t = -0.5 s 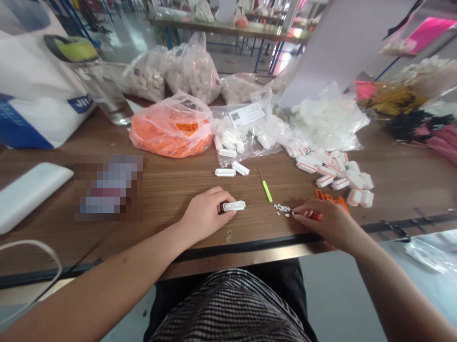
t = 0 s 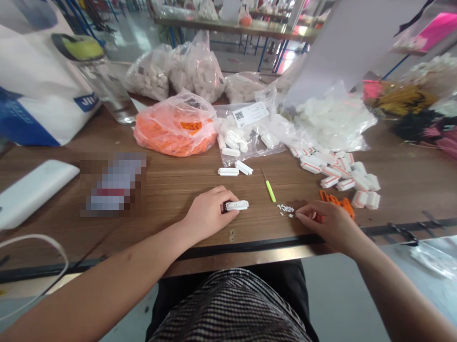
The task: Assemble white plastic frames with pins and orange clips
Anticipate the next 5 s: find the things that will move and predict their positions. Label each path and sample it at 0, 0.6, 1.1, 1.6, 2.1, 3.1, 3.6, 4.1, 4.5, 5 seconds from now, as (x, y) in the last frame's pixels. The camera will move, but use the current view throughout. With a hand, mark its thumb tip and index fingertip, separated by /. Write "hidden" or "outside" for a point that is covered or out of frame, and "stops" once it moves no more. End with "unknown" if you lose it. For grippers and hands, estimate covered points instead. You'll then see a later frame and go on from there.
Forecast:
right hand: (297, 212)/(298, 219) (247, 201)/(249, 207) (250, 202)/(244, 205) (262, 206)/(252, 203) (294, 208)/(294, 213) (245, 202)/(247, 210) (247, 210)/(244, 210) (292, 209)/(291, 213) (299, 209)/(298, 214) (297, 212)/(297, 218)

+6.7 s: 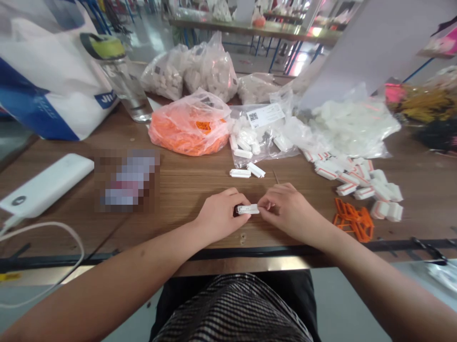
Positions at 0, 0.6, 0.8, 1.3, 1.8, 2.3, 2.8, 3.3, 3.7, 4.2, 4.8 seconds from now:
right hand: (262, 205)/(263, 212) (262, 209)/(258, 212) (271, 209)/(264, 209) (305, 210)/(302, 215) (263, 207)/(264, 213) (261, 205)/(263, 215) (261, 205)/(261, 214) (260, 205)/(261, 214) (261, 209)/(261, 216) (273, 212)/(263, 207) (300, 211)/(297, 216)

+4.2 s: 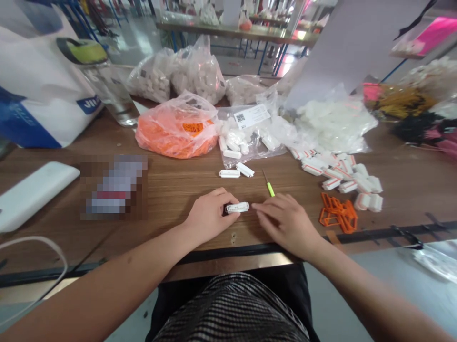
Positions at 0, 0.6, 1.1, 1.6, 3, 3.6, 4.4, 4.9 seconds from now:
green-handled pick tool: (270, 188) (270, 188) (270, 188) (270, 188) (270, 188) (270, 188) (267, 191) (261, 183)
right hand: (262, 210)/(253, 206) (289, 208)/(287, 213) (292, 206)/(288, 210) (300, 204)/(294, 209) (248, 205)/(251, 212) (251, 212)/(244, 211) (274, 188)/(276, 192) (253, 179)/(253, 189)

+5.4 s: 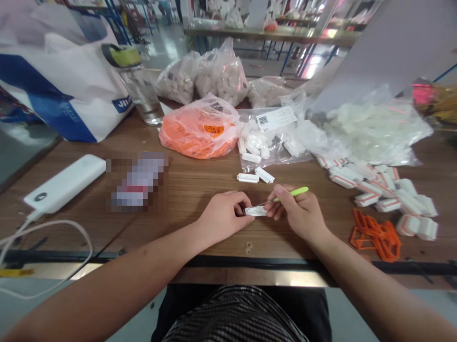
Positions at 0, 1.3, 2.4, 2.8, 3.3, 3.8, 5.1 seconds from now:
green-handled pick tool: (286, 196) (284, 196) (282, 199) (277, 205) (287, 199) stops
right hand: (275, 186)/(269, 201) (273, 186)/(268, 202) (273, 189)/(268, 206) (265, 198)/(263, 215) (277, 189)/(269, 206) (276, 188)/(269, 205) (274, 192)/(268, 210)

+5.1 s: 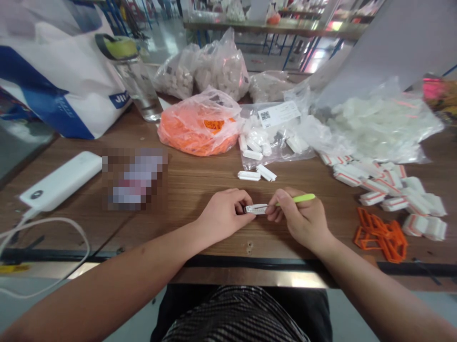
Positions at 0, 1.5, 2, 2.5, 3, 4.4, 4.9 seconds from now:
green-handled pick tool: (290, 200) (287, 213) (293, 201) (297, 201) (295, 199) (292, 204) (296, 199)
right hand: (276, 190)/(269, 209) (271, 203)/(268, 218) (280, 192)/(272, 211) (282, 191)/(272, 207) (282, 188)/(272, 206) (279, 195)/(271, 212) (285, 187)/(275, 206)

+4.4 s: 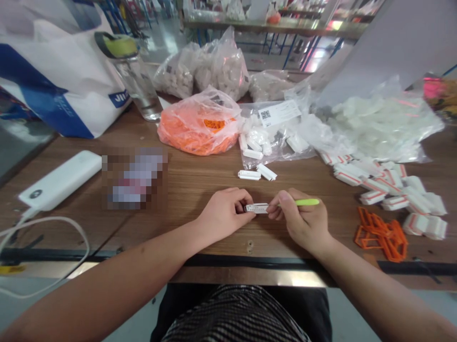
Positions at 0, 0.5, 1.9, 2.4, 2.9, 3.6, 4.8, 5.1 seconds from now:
green-handled pick tool: (293, 203) (296, 198) (301, 199) (298, 198) (290, 209) (299, 196) (298, 198) (295, 196)
right hand: (280, 194)/(271, 211) (286, 186)/(275, 205) (288, 188)/(276, 205) (286, 186)/(276, 205) (277, 198)/(273, 215) (288, 183)/(278, 202) stops

